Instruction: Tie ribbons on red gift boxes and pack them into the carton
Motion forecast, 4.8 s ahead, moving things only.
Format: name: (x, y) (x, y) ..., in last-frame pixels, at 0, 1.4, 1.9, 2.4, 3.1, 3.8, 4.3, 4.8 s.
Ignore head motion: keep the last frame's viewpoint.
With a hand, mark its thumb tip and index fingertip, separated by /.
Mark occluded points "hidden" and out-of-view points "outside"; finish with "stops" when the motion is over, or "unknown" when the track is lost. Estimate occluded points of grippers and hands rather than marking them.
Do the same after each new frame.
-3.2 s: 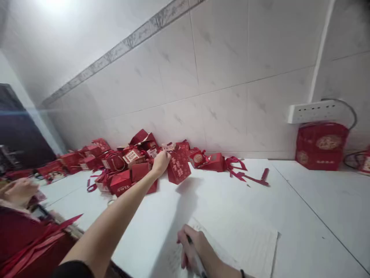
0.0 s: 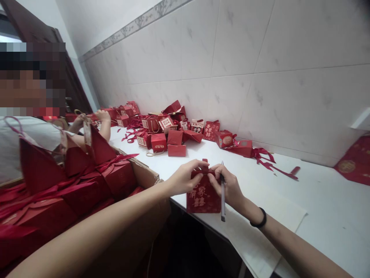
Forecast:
clear pen with black cap: (223, 193) hidden hidden hidden (264, 197) (247, 193) stops
red peaked gift box with gold characters: (204, 193) outside outside outside hidden hidden hidden hidden
left hand: (201, 175)/(209, 165) outside outside outside (218, 260)/(237, 232) (208, 274)/(235, 240) (211, 275)/(236, 240) (211, 274)/(234, 239)

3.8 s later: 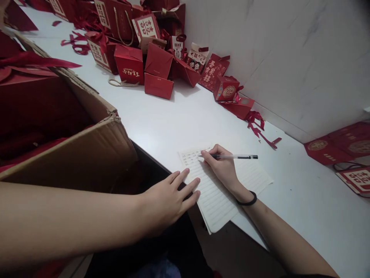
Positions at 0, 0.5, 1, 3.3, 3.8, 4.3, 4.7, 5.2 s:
clear pen with black cap: (231, 157) (229, 159) (229, 158) (183, 76) (273, 109) (272, 135) (257, 145) (250, 145)
plain red peaked gift box with flower clasp: (186, 73) (186, 73) (186, 73) (176, 66) (221, 110) (253, 163) (264, 197) (241, 205)
right hand: (203, 151)/(210, 159) (201, 155)/(211, 164) (203, 155)/(212, 164) (186, 67)/(187, 70) (275, 64)/(261, 84) (253, 98)/(242, 110) (227, 118)/(224, 135) (228, 111)/(210, 122)

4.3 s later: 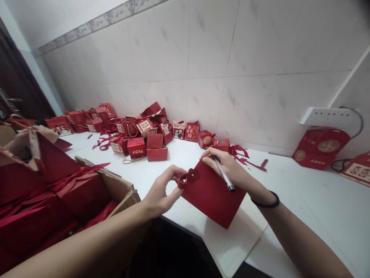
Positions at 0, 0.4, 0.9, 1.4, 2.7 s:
clear pen with black cap: (223, 173) (218, 181) (213, 182) (214, 199) (199, 195)
plain red peaked gift box with flower clasp: (213, 193) (222, 211) (205, 215) (190, 205) (189, 209)
left hand: (183, 183)/(186, 175) (183, 180)/(181, 183) (188, 196)/(199, 179) (181, 181)/(189, 166) (181, 182)/(188, 166)
right hand: (204, 158)/(203, 164) (196, 171)/(200, 180) (192, 170)/(190, 175) (193, 182)/(189, 174) (192, 180)/(192, 178)

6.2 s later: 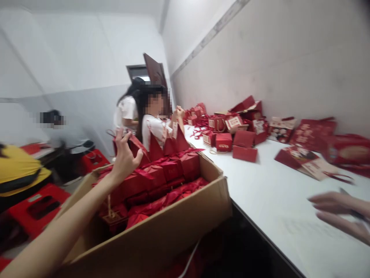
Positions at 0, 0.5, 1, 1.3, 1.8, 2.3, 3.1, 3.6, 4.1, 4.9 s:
clear pen with black cap: hidden outside outside outside outside outside outside outside (345, 196) (326, 177)
red and cream gift box with cartoon couple: (304, 164) (304, 164) (304, 164) (304, 164) (304, 164) (304, 164) (304, 164) (304, 164) (304, 164) (303, 156)
left hand: (143, 151)/(134, 133) outside (270, 273)/(325, 275) (267, 273)/(322, 275) (266, 277)/(325, 277) (263, 276)/(324, 277) (265, 277)/(325, 277) outside/(323, 276) (296, 270)/(317, 272) (291, 260)/(302, 258)

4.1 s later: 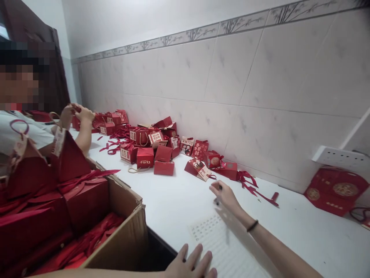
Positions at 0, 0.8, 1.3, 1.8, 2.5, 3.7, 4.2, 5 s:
clear pen with black cap: (219, 195) (210, 182) (236, 186) (280, 253) (244, 182) hidden hidden (219, 242)
red and cream gift box with cartoon couple: (198, 169) (200, 169) (212, 178) (200, 243) (232, 191) (236, 183) stops
square red gift box with ribbon bow: (156, 138) (156, 138) (156, 138) (156, 138) (156, 138) (156, 138) (167, 152) (208, 203)
left hand: outside/(216, 271) outside/(209, 266) outside/(214, 256) (195, 181)/(195, 186) (199, 213)/(200, 191) (199, 235)/(199, 224) unknown
right hand: (210, 187)/(211, 189) (215, 178)/(213, 179) (227, 172)/(231, 173) (232, 210)/(225, 206) (242, 165)/(240, 169) (155, 149)/(169, 146) unknown

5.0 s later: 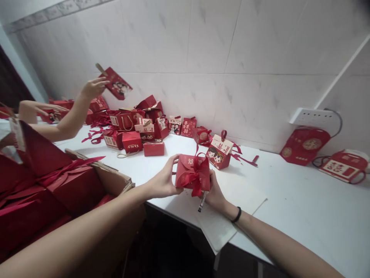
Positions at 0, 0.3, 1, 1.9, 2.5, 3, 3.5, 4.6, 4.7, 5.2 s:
clear pen with black cap: (202, 201) (203, 190) (223, 182) (213, 187) (206, 189) (204, 194) (201, 199) (223, 173) (222, 175) (220, 177)
square red gift box with ribbon bow: (193, 173) (192, 166) (202, 175) (189, 183) (90, 156) (81, 204) (100, 198) (101, 194) stops
left hand: (187, 189)/(185, 154) (187, 177)/(184, 154) (193, 193)/(190, 184) (189, 187)/(183, 166) (51, 148)/(80, 146) (81, 208)/(69, 187) (105, 203)/(81, 190) (186, 256)/(209, 222) (186, 257)/(209, 223) (184, 260)/(210, 223)
right hand: (194, 188)/(201, 171) (195, 184)/(205, 166) (212, 170)/(209, 172) (203, 176)/(200, 173) (196, 179)/(194, 179) (193, 185)/(194, 183) (190, 190)/(192, 187) (204, 175)/(209, 179) (203, 178)/(210, 183) (204, 182)/(212, 186)

